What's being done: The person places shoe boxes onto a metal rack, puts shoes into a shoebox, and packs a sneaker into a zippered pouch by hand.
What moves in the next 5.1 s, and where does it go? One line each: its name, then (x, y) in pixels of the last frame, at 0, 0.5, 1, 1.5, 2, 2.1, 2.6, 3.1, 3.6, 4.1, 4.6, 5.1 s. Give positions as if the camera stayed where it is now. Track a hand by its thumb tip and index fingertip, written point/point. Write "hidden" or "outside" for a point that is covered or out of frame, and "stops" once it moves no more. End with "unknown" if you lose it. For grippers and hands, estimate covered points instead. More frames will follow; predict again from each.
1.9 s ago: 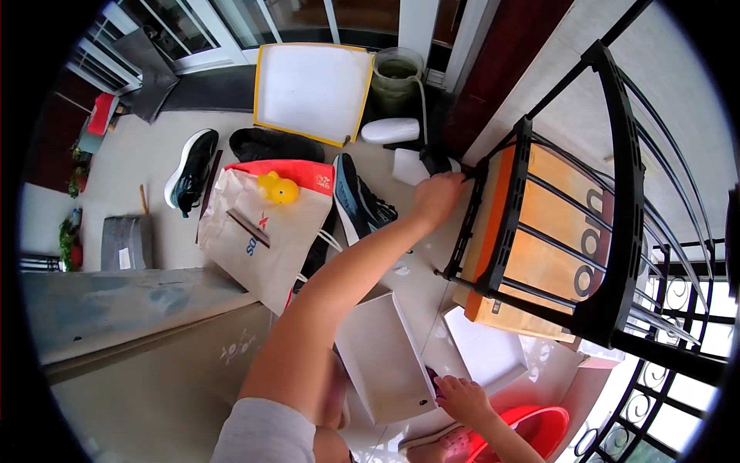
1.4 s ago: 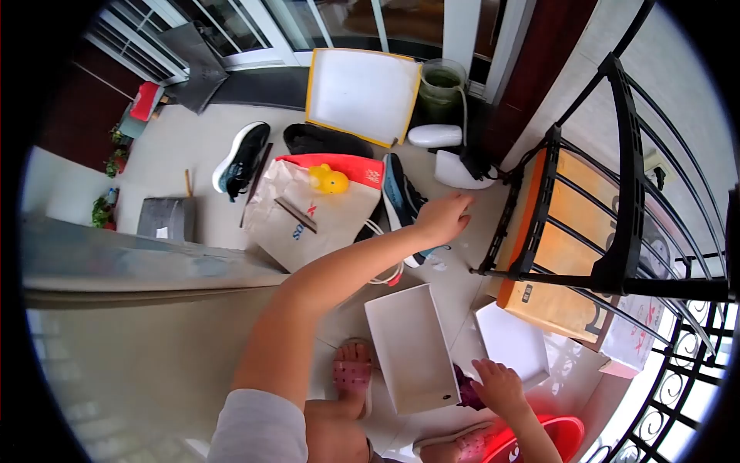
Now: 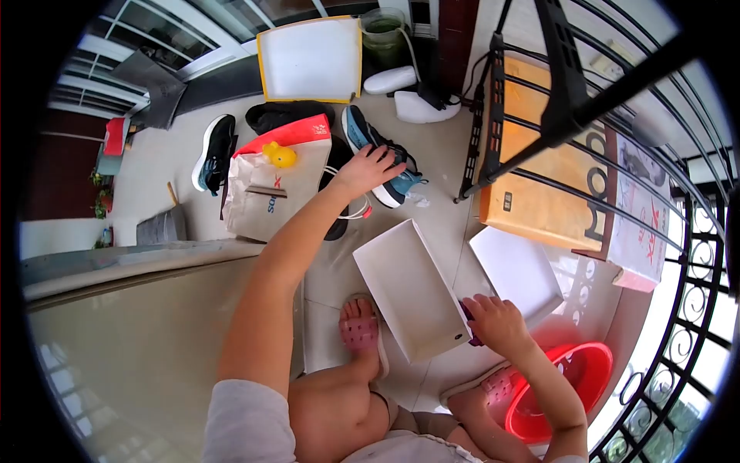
black and teal sneaker: (377, 153) (392, 121) (407, 282) (418, 281) (408, 282) (411, 282) (429, 285) (429, 285) (429, 285) hidden hidden hidden
white shoebox lid: (517, 273) (517, 273) (517, 273) (517, 273) (517, 273) (517, 273) (516, 272) (520, 338) (405, 305) (415, 293) stops
left hand: (381, 173)/(405, 164) (383, 166)/(360, 100) (408, 281)/(367, 235) (403, 306)/(390, 281) (391, 294)/(383, 283) (394, 296)/(383, 284) (398, 288)/(398, 261) (365, 259)/(353, 240) (323, 248)/(349, 253) (378, 253)/(366, 240) (380, 257)/(361, 252) (391, 297)/(404, 306)
right hand: (473, 324)/(471, 303) (463, 321)/(459, 293) (410, 356)/(418, 303) (420, 337)/(419, 296) (425, 319)/(429, 273) (428, 313)/(434, 273) (503, 319)/(516, 305) (556, 378)/(562, 368) (460, 331)/(451, 327) (457, 320)/(466, 298) (458, 323)/(470, 298) (454, 344)/(464, 302)

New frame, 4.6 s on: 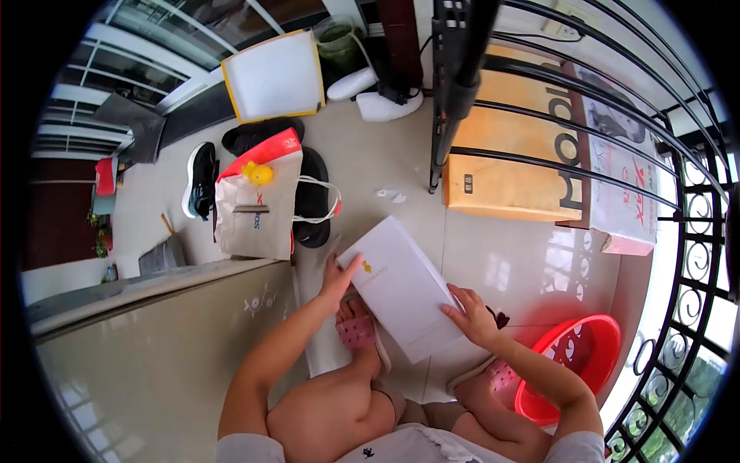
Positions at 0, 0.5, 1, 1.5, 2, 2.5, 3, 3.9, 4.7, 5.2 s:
white shoebox base: (405, 291) (399, 290) (443, 318) (549, 256) (571, 192) (588, 170) (514, 112) (566, 152) (548, 106) (521, 79)
white shoebox lid: (401, 287) (397, 285) (435, 325) (557, 251) (586, 179) (602, 155) (522, 96) (582, 135) (552, 83) (555, 61)
left hand: (361, 256)/(345, 254) (376, 294)/(394, 302) (400, 379)/(411, 347) (505, 332)/(477, 237) (591, 266)/(553, 225) (618, 214)/(582, 195) (493, 183)/(489, 176) (564, 285)/(534, 238) (402, 99)/(399, 79) (395, 138)/(386, 118)
right hand: (444, 312)/(455, 285) (443, 334)/(450, 291) (506, 396)/(515, 339) (566, 363)/(567, 306) (673, 234)/(648, 211) (677, 227)/(659, 194) (601, 213)/(577, 182) (676, 215)/(644, 180) (663, 144)/(648, 124) (666, 174)/(659, 151)

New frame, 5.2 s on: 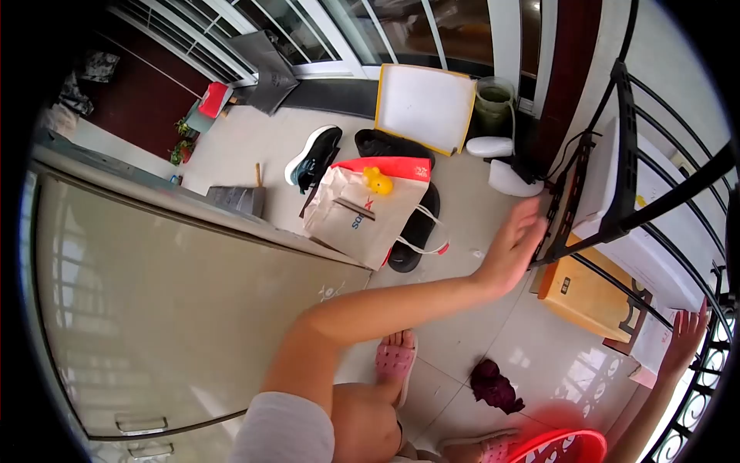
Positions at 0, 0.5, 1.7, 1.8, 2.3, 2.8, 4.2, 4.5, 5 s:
black and teal sneaker: (314, 159) (314, 159) (314, 159) (314, 159) (314, 159) (314, 159) (321, 144) (326, 131) (399, 111)
left hand: (542, 226)/(533, 202) (408, 241)/(406, 206) (410, 246)/(411, 214) (411, 248)/(412, 216) (415, 250)/(412, 222) (388, 187)/(362, 179) (319, 151)/(317, 158) (308, 140)/(309, 145) (357, 121)/(377, 127)
right hand: (701, 324)/(703, 303) (648, 349)/(647, 335) (608, 333)/(615, 315) (609, 335)/(614, 317) (599, 341)/(607, 320) (531, 369)/(528, 355) (481, 361)/(481, 346) (481, 363)/(481, 348) (501, 407)/(501, 395)

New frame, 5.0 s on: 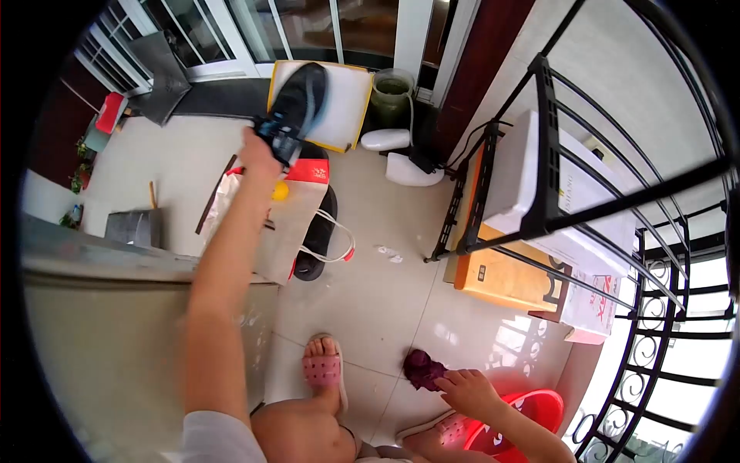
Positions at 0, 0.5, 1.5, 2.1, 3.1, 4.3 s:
black and teal sneaker: (293, 112) (399, 283) (413, 330) (405, 331) (371, 292) (371, 292)
white shoebox base: (549, 197) (549, 197) (549, 197) (557, 217) (443, 357) (435, 350)
white shoebox lid: (576, 194) (576, 194) (576, 194) (573, 203) (444, 355) (400, 326)
left hand: (249, 128)/(269, 131) (351, 280)/(360, 291) (377, 340)/(376, 339) (381, 343)/(378, 345) (366, 323)/(354, 311) (347, 295)/(346, 289)
right hand: (446, 392)/(441, 382) (440, 404)/(437, 391) (623, 292)/(625, 276) (633, 260)/(603, 254) (497, 382)/(495, 361) (478, 389)/(483, 364)

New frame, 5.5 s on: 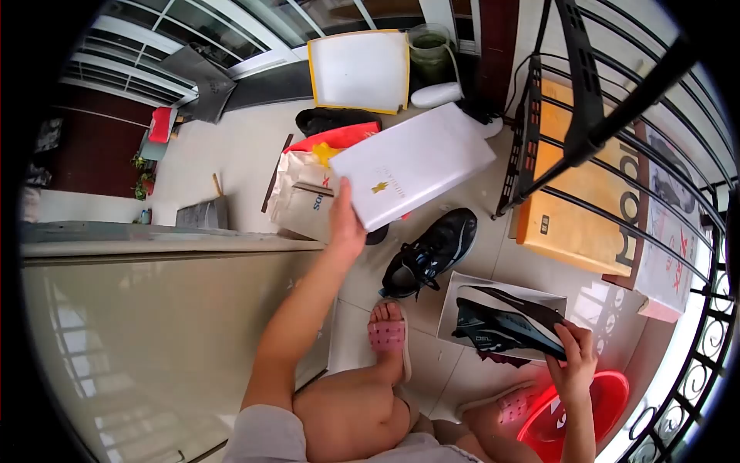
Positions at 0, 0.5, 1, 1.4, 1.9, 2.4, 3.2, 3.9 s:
black and teal sneaker: (511, 323) (540, 334) (533, 336) (534, 336) (536, 337) (509, 319) stops
black and teal sneaker: (430, 253) (430, 253) (430, 253) (430, 253) (434, 252) (455, 255) stops
white shoebox lid: (413, 166) (430, 178) (430, 178) (431, 177) (425, 186) stops
red plastic basin: (576, 417) (576, 417) (576, 417) (576, 417) (576, 417) (576, 417) (576, 417) (583, 399)
left hand: (344, 179)/(360, 182) (391, 238)/(382, 222) (379, 237)/(372, 222) (404, 214)/(389, 216) (403, 272)/(387, 249) (419, 300)/(413, 288) (482, 209)/(484, 204) (471, 238)/(473, 232)
right hand: (551, 354)/(559, 327) (557, 368)/(563, 342) (547, 366)/(555, 341) (548, 365)/(552, 342) (552, 367)/(555, 343) (520, 353)/(505, 340) (492, 454)/(487, 450) (541, 438)/(542, 442)

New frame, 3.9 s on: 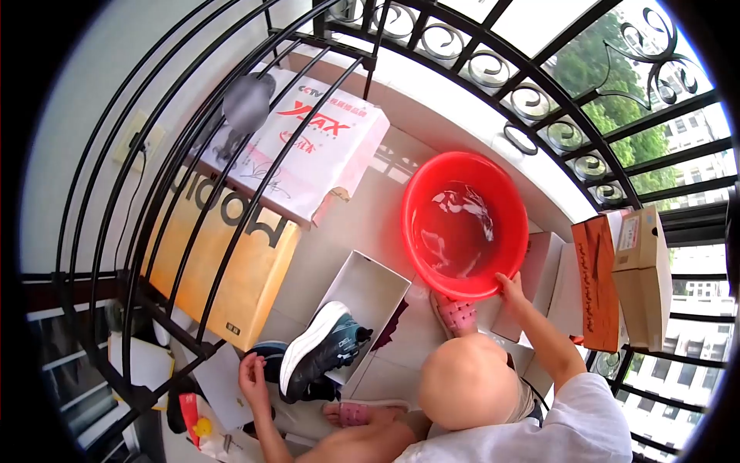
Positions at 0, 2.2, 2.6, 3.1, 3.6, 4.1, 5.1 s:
red plastic basin: (465, 226) (418, 196) stops
brown cardboard shoebox: (642, 278) (642, 278) (642, 278) (642, 278) (633, 273) (639, 243) (329, 189)

